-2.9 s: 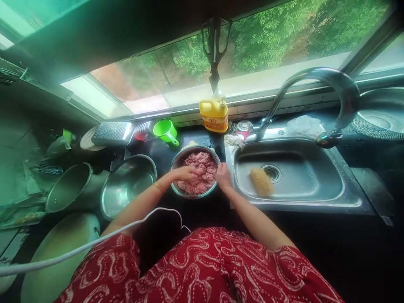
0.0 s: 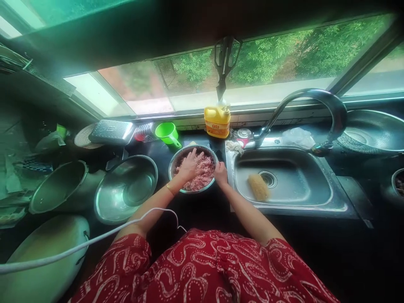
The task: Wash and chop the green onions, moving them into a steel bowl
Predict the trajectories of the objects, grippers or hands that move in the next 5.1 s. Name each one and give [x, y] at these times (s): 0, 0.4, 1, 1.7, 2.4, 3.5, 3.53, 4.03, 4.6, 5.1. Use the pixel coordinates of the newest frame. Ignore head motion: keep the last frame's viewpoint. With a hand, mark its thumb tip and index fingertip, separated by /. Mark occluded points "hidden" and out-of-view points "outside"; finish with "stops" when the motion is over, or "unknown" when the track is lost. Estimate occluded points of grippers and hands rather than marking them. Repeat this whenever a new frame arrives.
left hand: [204, 170]/[203, 155] [188, 150]/[191, 160] [182, 151]/[197, 146] [177, 155]/[185, 149] [194, 165]/[188, 154] [194, 167]/[197, 154] [194, 167]/[197, 154] [199, 170]/[195, 151] [194, 167]/[188, 149] [194, 167]/[185, 148]

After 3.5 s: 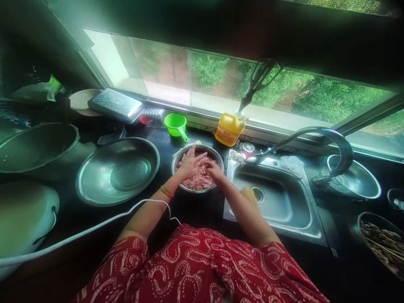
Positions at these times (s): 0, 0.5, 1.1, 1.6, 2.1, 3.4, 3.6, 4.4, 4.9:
left hand: [199, 165]/[205, 153] [205, 170]/[205, 151] [198, 165]/[197, 146] [198, 165]/[195, 145] [202, 160]/[196, 143] [180, 145]/[198, 145] [185, 146]/[203, 149] [185, 152]/[193, 150] [197, 163]/[195, 152]

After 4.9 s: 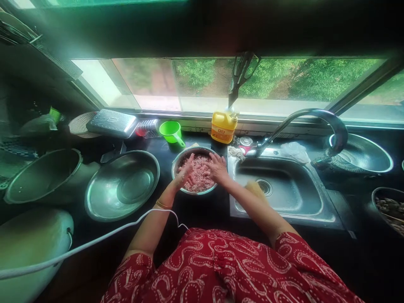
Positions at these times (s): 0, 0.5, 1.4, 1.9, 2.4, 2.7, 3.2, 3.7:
left hand: [194, 165]/[192, 156] [197, 176]/[199, 154] [194, 169]/[191, 152] [176, 154]/[190, 153] unknown
right hand: [208, 172]/[201, 164] [207, 171]/[195, 166] [207, 168]/[199, 162] [201, 173]/[190, 164] [203, 171]/[193, 162] [205, 172]/[196, 165] [204, 174]/[196, 155] [214, 174]/[207, 156]

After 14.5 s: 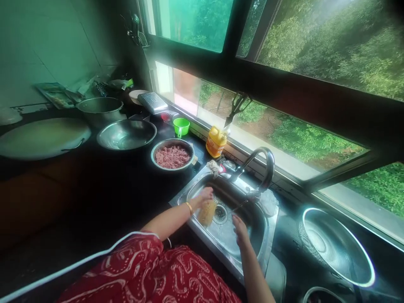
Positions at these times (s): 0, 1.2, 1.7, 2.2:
right hand: [232, 217]/[231, 217] [234, 228]/[237, 223] unknown

